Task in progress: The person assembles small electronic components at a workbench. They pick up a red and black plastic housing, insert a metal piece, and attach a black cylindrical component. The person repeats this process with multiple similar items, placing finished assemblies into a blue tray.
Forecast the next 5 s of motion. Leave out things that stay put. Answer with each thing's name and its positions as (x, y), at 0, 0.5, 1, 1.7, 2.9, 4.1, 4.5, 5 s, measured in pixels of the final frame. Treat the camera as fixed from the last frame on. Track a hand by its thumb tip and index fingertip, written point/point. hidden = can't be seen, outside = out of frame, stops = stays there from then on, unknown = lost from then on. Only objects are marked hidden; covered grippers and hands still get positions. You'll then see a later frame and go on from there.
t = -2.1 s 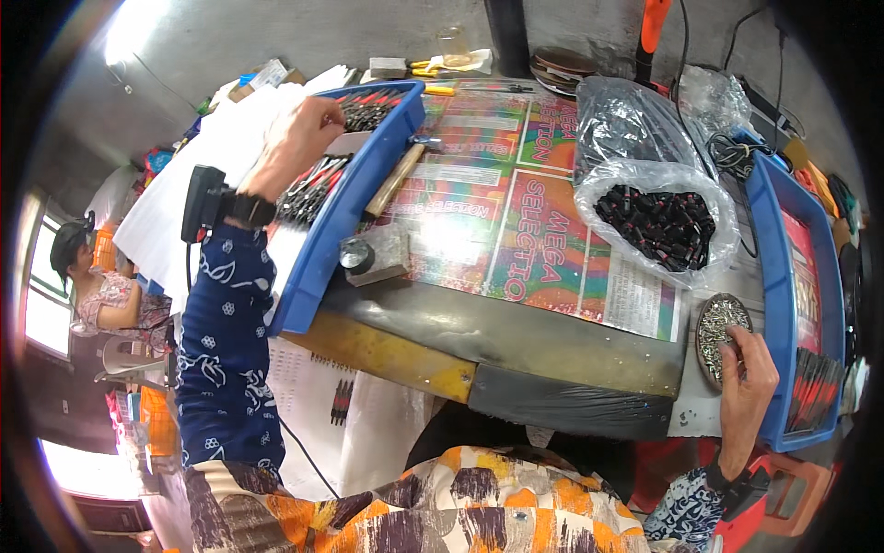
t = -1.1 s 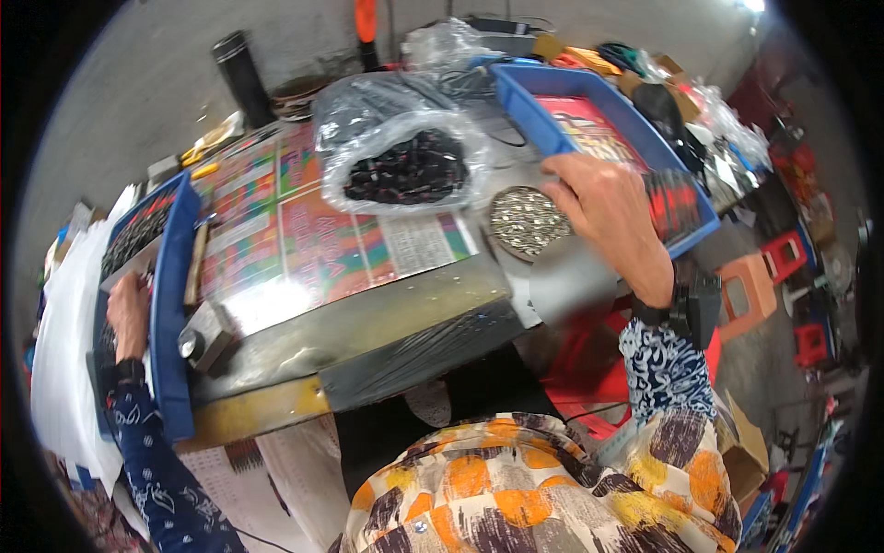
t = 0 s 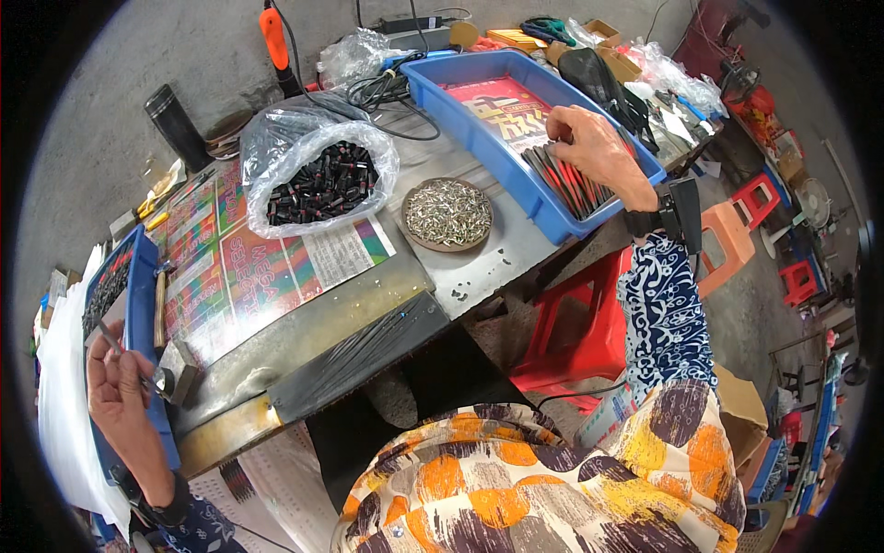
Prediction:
red and black tweezer arm: (124, 354) (203, 377) (287, 396) (335, 405) (335, 375) (346, 387) stops
red and black tweezer arm: hidden hidden (474, 239) (349, 384) (339, 367) (350, 382) stops
open cardboard box: (739, 411) (739, 411) (739, 411) (739, 411) (739, 411) (657, 431) (654, 435) (681, 384)
left hand: (127, 350)/(120, 326) (196, 370)/(192, 355) (275, 376)/(277, 361) (327, 397)/(330, 382) (324, 357)/(327, 357) (347, 372)/(346, 371) (346, 370)/(345, 367) (342, 365)/(341, 362)
right hand: (556, 150)/(555, 135) (571, 167)/(580, 161) (467, 260)/(478, 248) (350, 410)/(325, 362) (350, 291)/(363, 248) (702, 418)/(699, 390) (731, 392)/(727, 394) (746, 277)/(747, 280)

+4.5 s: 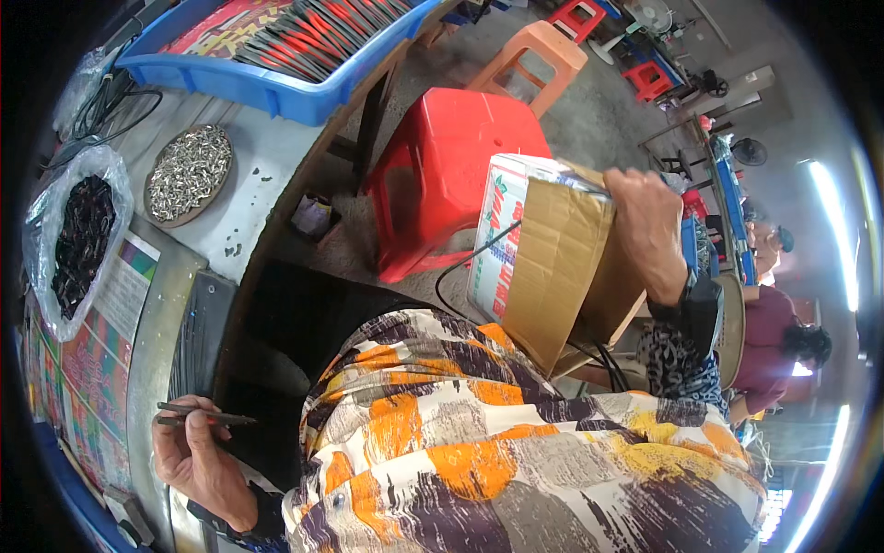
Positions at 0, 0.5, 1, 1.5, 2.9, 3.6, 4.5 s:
open cardboard box: (555, 265) (557, 200) (531, 131) (514, 113) (519, 124) (545, 114) (545, 114)
red plastic stool: (449, 177) (449, 177) (449, 177) (449, 177) (449, 177) (449, 177) (421, 185)
left hand: (191, 408)/(192, 403) (188, 403)/(188, 399) (189, 405)/(191, 408) (192, 401)/(196, 406) (200, 397)/(199, 403) (202, 391)/(198, 393) (190, 399)/(193, 401)
right hand: (624, 190)/(619, 193) (589, 68)/(592, 71) (514, 25)/(503, 14) (492, 2)/outside (442, 33)/(455, 41) (405, 144)/(411, 120) (400, 232)/(408, 222)

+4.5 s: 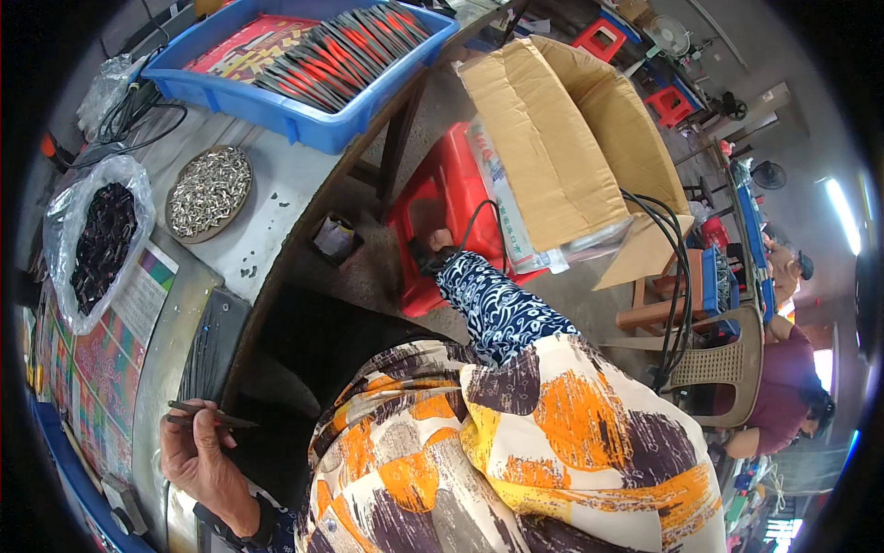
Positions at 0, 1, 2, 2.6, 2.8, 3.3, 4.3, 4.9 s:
red and black tweezer arm: (209, 422) (211, 425) (203, 462) (214, 474) (206, 510) (197, 541) (208, 498) (193, 478)
red and black tweezer arm: (210, 413) (213, 417) (211, 437) (220, 460) (230, 467) (169, 508) (180, 457) (198, 463)
open cardboard box: (573, 152) (614, 205) (591, 191) stops
red plastic stool: (442, 214) (479, 236) (481, 225) stops
left hand: (198, 407)/(201, 409) (202, 410)/(201, 412) (191, 448)/(197, 438) (215, 479)/(208, 469) (197, 509)/(187, 501) (173, 514)/(172, 513) (191, 499)/(187, 491) (192, 482)/(189, 468)
right hand: (421, 260)/(429, 250) (450, 278)/(456, 272) (227, 456)/(194, 422) (241, 474)/(193, 448) (241, 480)/(205, 461) (199, 518)/(189, 505) (194, 471)/(156, 443) (223, 481)/(177, 453)

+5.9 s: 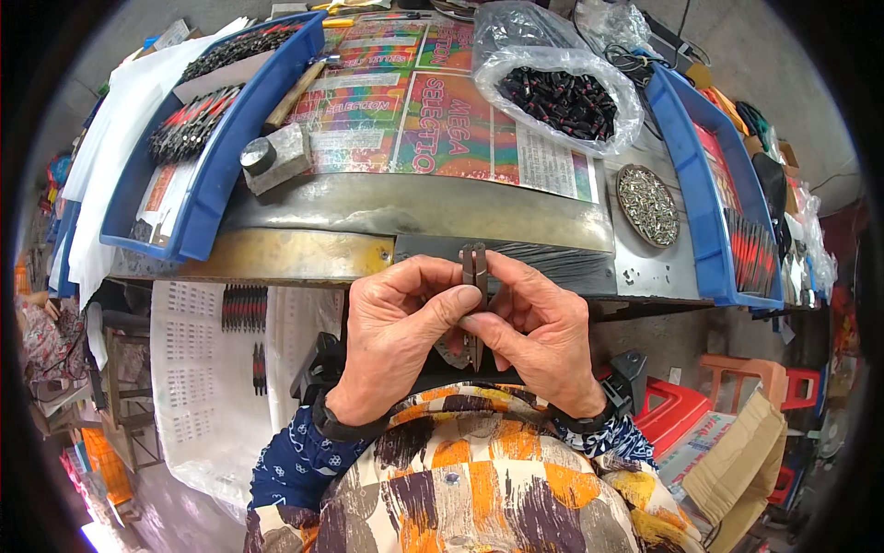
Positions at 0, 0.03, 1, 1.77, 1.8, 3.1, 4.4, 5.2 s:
red and black tweezer arm: (468, 288) (468, 287) (465, 258) (423, 213) (422, 213) (346, 60) (541, 76) (525, 107)
red and black tweezer arm: (481, 288) (481, 287) (477, 258) (438, 209) (437, 209) (357, 61) (555, 79) (537, 108)
left hand: (468, 289)/(473, 276) (468, 289)/(473, 276) (465, 258)/(472, 251) (426, 204)/(433, 195) (425, 205)/(432, 195) (336, 5)/outside (554, 42)/(551, 43) (536, 68)/(533, 69)
right hand: (470, 321)/(475, 250) (470, 321)/(475, 250) (464, 292)/(464, 222) (425, 242)/(412, 191) (423, 242)/(411, 191) (534, 218)/(524, 144) (547, 85)/(534, 31) (527, 107)/(520, 63)

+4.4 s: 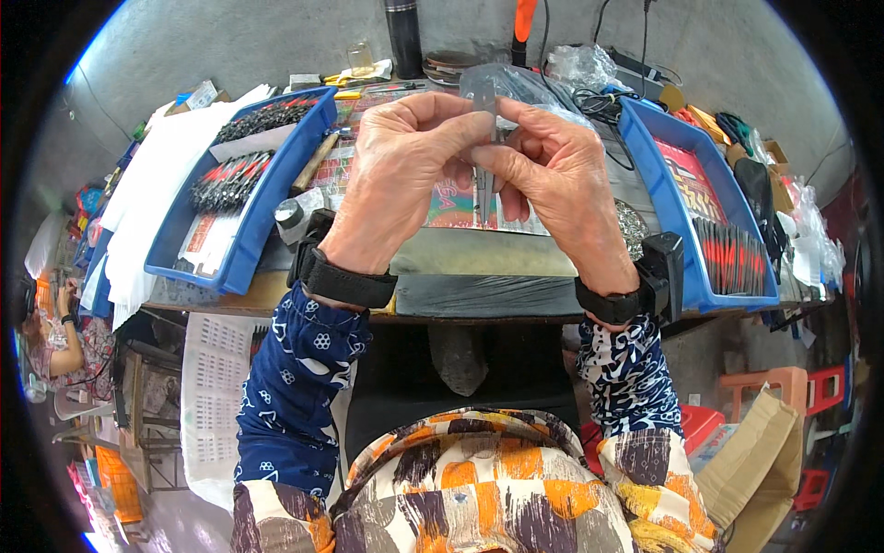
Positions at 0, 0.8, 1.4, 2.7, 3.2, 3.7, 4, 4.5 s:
red and black tweezer arm: (479, 142) (475, 167) (475, 211) (462, 268) (430, 263) (424, 269) (421, 267) (430, 268)
red and black tweezer arm: (489, 142) (484, 166) (483, 210) (466, 273) (433, 268) (427, 274) (424, 272) (433, 273)
left hand: (482, 115)/(486, 114) (476, 136)/(480, 136) (481, 178)/(484, 180) (476, 272)/(473, 256) (442, 264)/(439, 249) (437, 275)/(432, 258) (434, 269)/(433, 257) (442, 272)/(440, 260)
right hand: (479, 149)/(473, 107) (472, 167)/(471, 132) (484, 188)/(477, 159) (491, 253)/(490, 247) (533, 155)/(537, 155) (538, 160)/(538, 153) (548, 175)/(551, 172) (546, 193)/(544, 181)

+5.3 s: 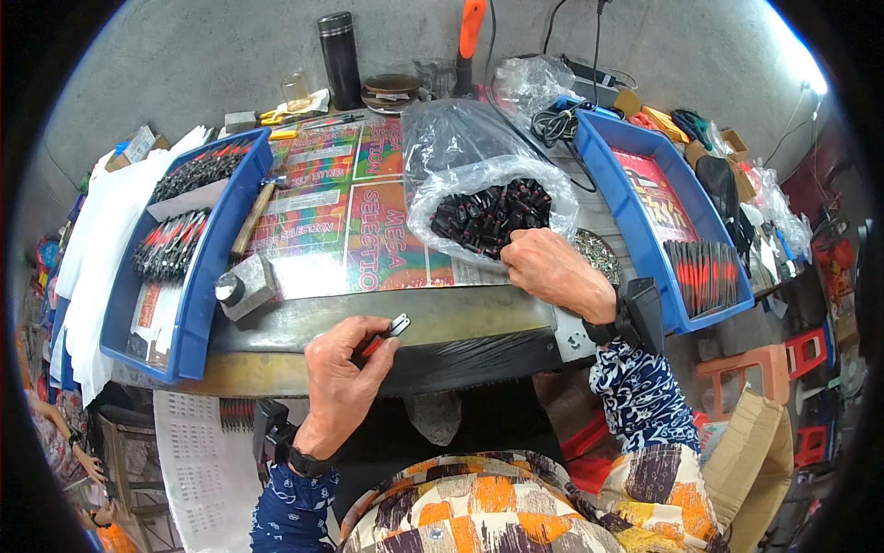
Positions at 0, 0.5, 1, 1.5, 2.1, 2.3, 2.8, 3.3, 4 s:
red and black tweezer arm: (377, 337) (394, 350) (433, 402) (435, 418) (438, 432) (434, 438) (443, 449) (444, 450) (440, 430)
red and black tweezer arm: (381, 343) (398, 355) (437, 407) (439, 422) (441, 435) (438, 441) (445, 452) (446, 452) (442, 434)
black cylindrical connector cap: hidden (524, 263) (488, 373) (479, 396) (465, 421) (463, 426) (463, 441) (464, 442) (461, 423)
left hand: (390, 342)/(383, 331) (404, 355)/(401, 342) (441, 409)/(439, 390) (443, 423)/(442, 404) (445, 438)/(446, 419) (447, 441)/(443, 422) (447, 454)/(448, 438) (446, 453)/(447, 438) (443, 436)/(443, 418)
right hand: (514, 265)/(522, 265) (532, 270)/(527, 254) (492, 382)/(483, 360) (484, 404)/(474, 382) (470, 427)/(458, 413) (469, 432)/(458, 414) (468, 444)/(462, 434) (471, 443)/(463, 433) (470, 426)/(463, 406)

